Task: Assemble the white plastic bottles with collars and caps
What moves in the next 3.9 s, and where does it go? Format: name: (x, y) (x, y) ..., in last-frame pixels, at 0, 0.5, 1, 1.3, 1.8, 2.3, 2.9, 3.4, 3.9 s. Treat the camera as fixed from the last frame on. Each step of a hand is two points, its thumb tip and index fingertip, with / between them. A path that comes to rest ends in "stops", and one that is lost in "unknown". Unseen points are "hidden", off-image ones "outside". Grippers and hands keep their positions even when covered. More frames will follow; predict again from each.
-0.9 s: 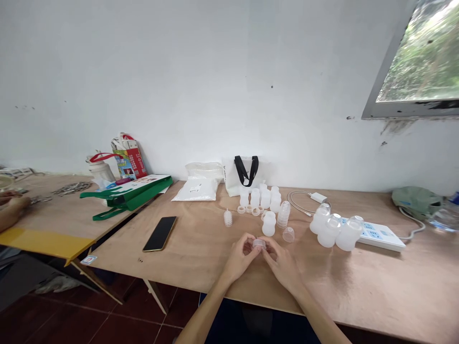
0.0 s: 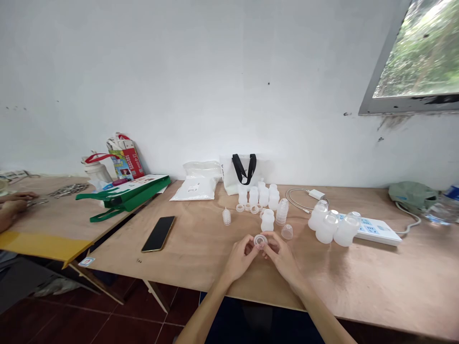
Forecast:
white screw collar ring: (260, 241) (259, 244) (264, 248) (265, 250) (261, 246) stops
clear silicone nipple: (260, 242) (259, 245) (262, 250) (263, 251) (260, 247) stops
left hand: (262, 245)/(259, 250) (259, 246)/(256, 253) (261, 257)/(259, 260) (261, 261)/(259, 264) (258, 249)/(255, 256) (256, 248)/(251, 256) (257, 253)/(253, 261) (256, 251)/(251, 261) (256, 245)/(254, 255)
right hand: (260, 242)/(260, 240) (258, 245)/(257, 241) (264, 250)/(261, 250) (266, 252)/(265, 251) (260, 246)/(258, 247) (262, 247)/(252, 239) (262, 247)/(254, 250) (259, 247)/(258, 254) (261, 243)/(254, 242)

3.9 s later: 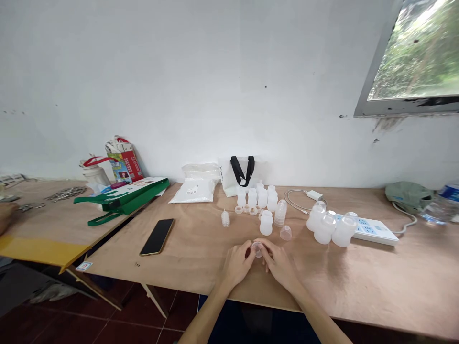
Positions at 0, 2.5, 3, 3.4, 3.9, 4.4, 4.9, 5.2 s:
white screw collar ring: (257, 248) (283, 225) (267, 238) (278, 246) (273, 242) (274, 243) (268, 240) (267, 244)
clear silicone nipple: (257, 250) (284, 225) (269, 235) (283, 245) (277, 242) (279, 243) (275, 240) (275, 240)
white plastic bottle: (266, 224) (268, 228) (263, 248) (263, 250) (254, 243) (255, 245) (249, 240) (250, 244)
left hand: (255, 246)/(253, 257) (273, 238)/(267, 227) (270, 257)/(267, 243) (271, 261)/(268, 243) (260, 251)/(252, 238) (264, 253)/(255, 239) (258, 249)/(250, 236) (258, 252)/(252, 239)
right hand: (259, 244)/(252, 244) (285, 228)/(293, 214) (269, 245)/(267, 223) (279, 253)/(273, 236) (274, 239)/(266, 238) (274, 244)/(270, 238) (272, 248)/(267, 233) (269, 241)/(264, 239)

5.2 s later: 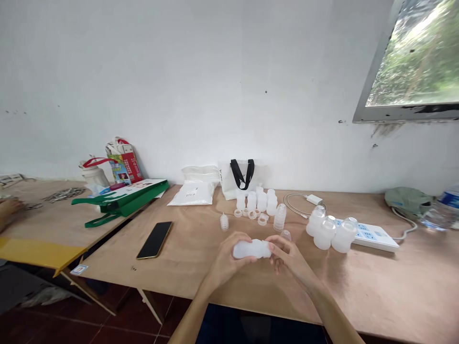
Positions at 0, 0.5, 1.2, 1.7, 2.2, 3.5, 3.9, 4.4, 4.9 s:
white screw collar ring: (266, 249) (268, 246) (269, 247) (266, 242) (255, 230) (263, 245) (264, 248) (265, 249) (266, 252)
clear silicone nipple: (275, 245) (276, 245) (277, 245) (272, 240) (260, 227) (270, 245) (271, 247) (273, 248) (275, 251)
white plastic bottle: (249, 249) (250, 247) (249, 250) (249, 248) (239, 238) (243, 249) (245, 251) (247, 253) (245, 257)
clear dome cap: (285, 235) (285, 235) (285, 235) (285, 235) (285, 235) (274, 245) (273, 247) (275, 248) (276, 251)
left hand: (257, 258)/(251, 244) (258, 255)/(252, 243) (260, 258)/(251, 249) (258, 256)/(252, 242) (246, 243)/(240, 233) (252, 258)/(248, 240) (255, 261)/(249, 245) (258, 263)/(251, 246) (256, 269)/(248, 248)
right hand: (268, 246)/(263, 245) (268, 248)/(263, 241) (268, 251)/(263, 240) (267, 249)/(261, 234) (287, 245)/(283, 233) (277, 249)/(271, 237) (274, 254)/(269, 239) (275, 255)/(269, 239) (275, 259)/(269, 242)

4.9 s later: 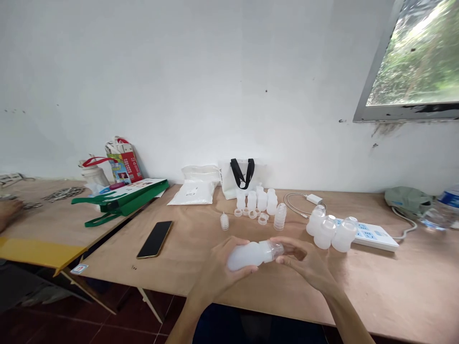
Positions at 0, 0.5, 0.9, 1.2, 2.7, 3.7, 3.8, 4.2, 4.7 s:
white screw collar ring: (266, 251) (274, 255) (284, 239) (304, 231) (311, 226) stops
clear silicone nipple: (275, 250) (283, 253) (292, 234) (307, 227) hidden hidden hidden hidden hidden
white plastic bottle: (245, 256) (249, 263) (272, 249) (299, 241) (309, 236) stops
clear dome cap: (276, 250) (285, 253) (292, 234) (307, 227) (313, 221) stops
right hand: (275, 258)/(269, 241) (285, 264)/(279, 240) (294, 240)/(291, 226) (306, 229)/(305, 221) (270, 252)/(262, 245) (264, 258)/(257, 250) stops

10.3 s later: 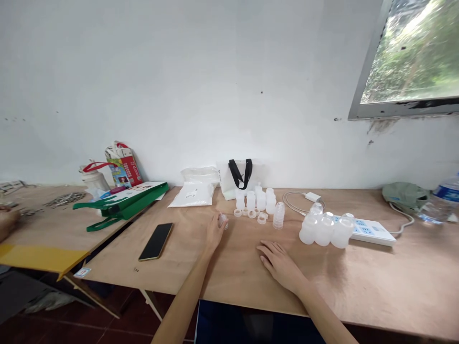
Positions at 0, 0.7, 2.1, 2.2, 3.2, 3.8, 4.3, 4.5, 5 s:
clear silicone nipple: (223, 217) (224, 218) (222, 219) (222, 219) (224, 220) (225, 217) (235, 227) (234, 231) (232, 241)
right hand: (263, 256)/(256, 249) (264, 256)/(256, 250) (263, 257)/(256, 250) (263, 257)/(256, 250) (231, 226)/(230, 214) (224, 221)/(223, 213) (235, 229)/(233, 227) (236, 237)/(233, 233) (233, 245)/(229, 239)

